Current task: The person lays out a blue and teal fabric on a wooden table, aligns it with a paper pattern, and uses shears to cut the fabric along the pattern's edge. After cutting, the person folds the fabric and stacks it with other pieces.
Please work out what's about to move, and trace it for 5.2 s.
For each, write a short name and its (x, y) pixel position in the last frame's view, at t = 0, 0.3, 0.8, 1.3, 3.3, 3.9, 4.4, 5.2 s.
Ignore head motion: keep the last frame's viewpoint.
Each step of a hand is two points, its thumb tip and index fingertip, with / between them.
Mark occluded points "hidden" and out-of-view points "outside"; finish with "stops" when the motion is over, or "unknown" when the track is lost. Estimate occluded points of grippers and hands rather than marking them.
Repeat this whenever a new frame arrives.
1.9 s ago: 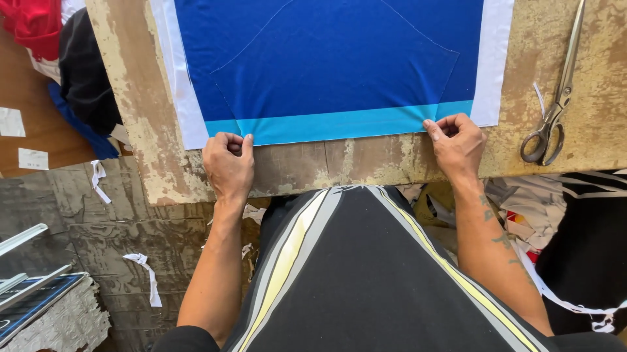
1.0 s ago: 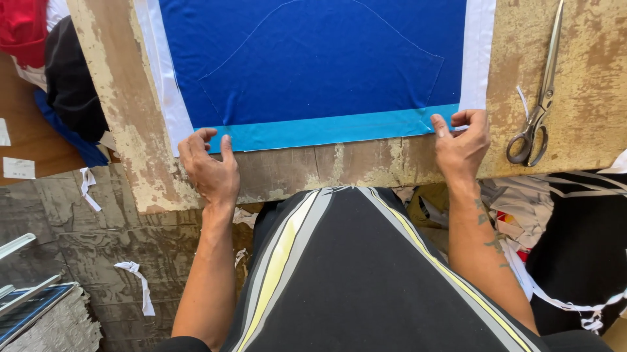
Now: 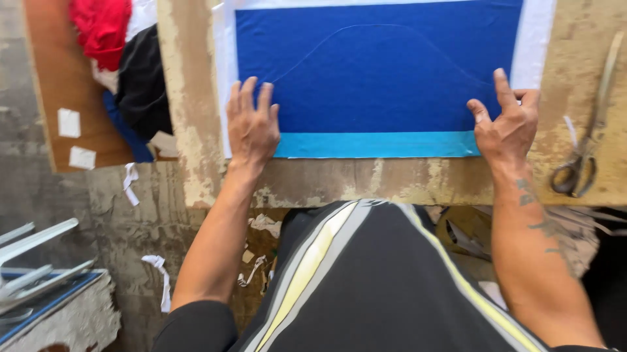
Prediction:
large metal shears: (586, 142) (611, 111) outside (603, 217) (584, 205) (566, 191) (566, 189) (570, 214)
left hand: (274, 106)/(275, 85) (370, 143)/(373, 121) (465, 164)/(475, 149) (467, 160)/(475, 144) unknown
right hand: (475, 103)/(499, 75) (572, 162)/(595, 152) (586, 183)/(608, 154) (587, 276)/(567, 230) (576, 256)/(550, 214) (546, 239)/(534, 198) (540, 238)/(530, 196) (561, 269)/(554, 227)

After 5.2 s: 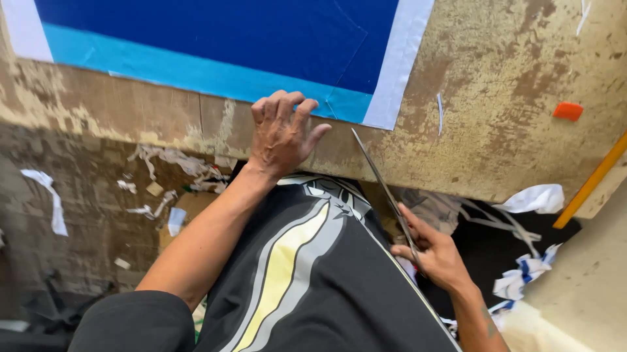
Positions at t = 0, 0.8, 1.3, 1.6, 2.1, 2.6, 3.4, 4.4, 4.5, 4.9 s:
large metal shears: (390, 200) (281, 161) (291, 153) (310, 124) (323, 103) (393, 136) (421, 76) (359, 39) (350, 16) outside
blue sleeve fabric with teal band: (211, 49) (217, 1) (209, 1) outside outside (193, 21) stops
left hand: (327, 123)/(315, 103) (305, 91)/(307, 96) (305, 86)/(309, 91) (305, 83)/(308, 90) (307, 86)/(306, 91) (344, 111)/(359, 97) (327, 59)/(303, 34) (322, 56)/(298, 35) (321, 54)/(299, 34) (325, 54)/(303, 33)
right hand: (394, 248)/(405, 208) (242, 192)/(283, 176) (242, 179)/(285, 167) (258, 155)/(302, 146) (274, 130)/(316, 123) (397, 188)/(405, 151) (453, 131)/(442, 83) (366, 95)/(378, 50) (364, 73)/(373, 35) (385, 23)/outside

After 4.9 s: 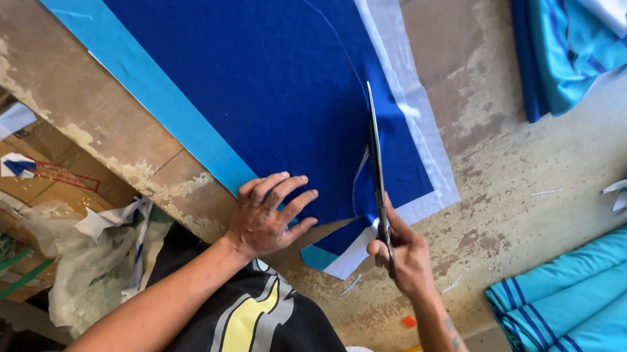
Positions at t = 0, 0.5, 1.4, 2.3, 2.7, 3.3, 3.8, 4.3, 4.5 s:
large metal shears: (379, 186) (398, 160) (421, 88) (359, 52) (320, 50) (249, 32) (217, 14) outside outside
left hand: (318, 219)/(316, 194) (318, 216)/(316, 192) (313, 216)/(314, 194) (219, 154)/(222, 133) outside outside outside outside outside
right hand: (371, 252)/(383, 201) (395, 223)/(409, 168) (453, 158)/(443, 89) (402, 122)/(376, 39) (348, 129)/(342, 55) (261, 122)/(268, 35) (215, 106)/(243, 33) (5, 67)/outside outside

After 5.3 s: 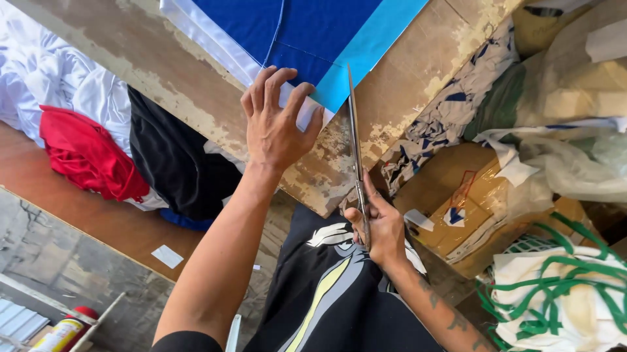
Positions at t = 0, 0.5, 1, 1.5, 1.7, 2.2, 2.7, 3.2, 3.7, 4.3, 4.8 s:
large metal shears: (358, 166) (359, 174) (437, 128) (416, 102) (416, 102) (379, 85) outside outside outside stops
blue sleeve fabric with teal band: (338, 24) (338, 24) (338, 24) (338, 24) (338, 24) (338, 24) (338, 24) (338, 24) (338, 24) outside outside
left hand: (319, 106)/(310, 87) (314, 111)/(309, 92) (326, 94)/(266, 23) (335, 103)/(242, 17) (334, 102)/(240, 15) (331, 105)/(232, 17) outside outside outside outside outside
right hand: (347, 213)/(368, 175) (356, 220)/(361, 184) (468, 156)/(442, 124) (461, 120)/(419, 96) (456, 122)/(421, 97) (409, 113)/(383, 78) outside outside outside outside unknown

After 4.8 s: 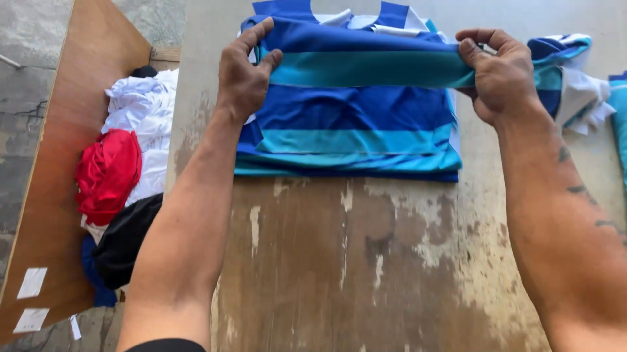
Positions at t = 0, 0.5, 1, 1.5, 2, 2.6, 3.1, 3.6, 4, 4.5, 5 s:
blue sleeve fabric with teal band: (362, 54) (357, 102) (399, 256) (417, 320) (395, 328) (370, 336) (370, 336) (370, 336) (397, 330) hidden hidden
white and blue fabric offcuts: (573, 83) (573, 83) (573, 83) (573, 83) (573, 83) outside outside hidden hidden hidden hidden
set of blue and teal jersey panels: (348, 117) (348, 117) (366, 249) (369, 293) (348, 271) (348, 271) (348, 271) (348, 271) (375, 281) (387, 284) (381, 278)
left hand: (282, 57)/(269, 24) (274, 133)/(257, 109) (366, 287)/(343, 276) (360, 227)/(378, 214) (437, 292)/(436, 251) unknown
right hand: (457, 46)/(458, 40) (440, 132)/(466, 129) (479, 192)/(493, 178) (484, 284)/(485, 265) (517, 86)/(583, 39) outside outside outside outside outside outside

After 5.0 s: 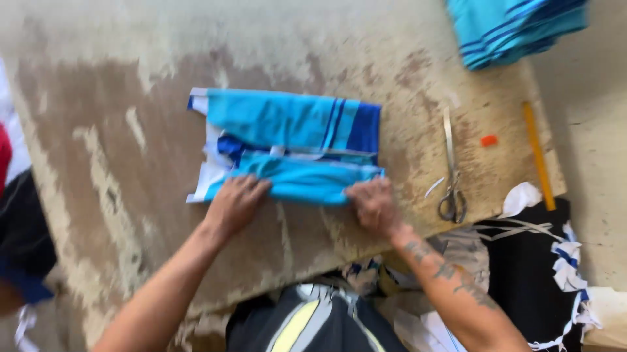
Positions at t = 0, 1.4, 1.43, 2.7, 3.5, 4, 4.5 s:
set of blue and teal jersey panels: (289, 149) (454, 71) (466, 52) outside outside outside outside
pile of folded teal jerseys: (514, 27) (514, 27) (514, 27) outside outside outside outside
left hand: (262, 194)/(267, 187) (419, 91)/(404, 84) (426, 72)/(411, 65) outside/(504, 8) outside outside outside
right hand: (353, 204)/(346, 193) outside outside outside outside outside outside

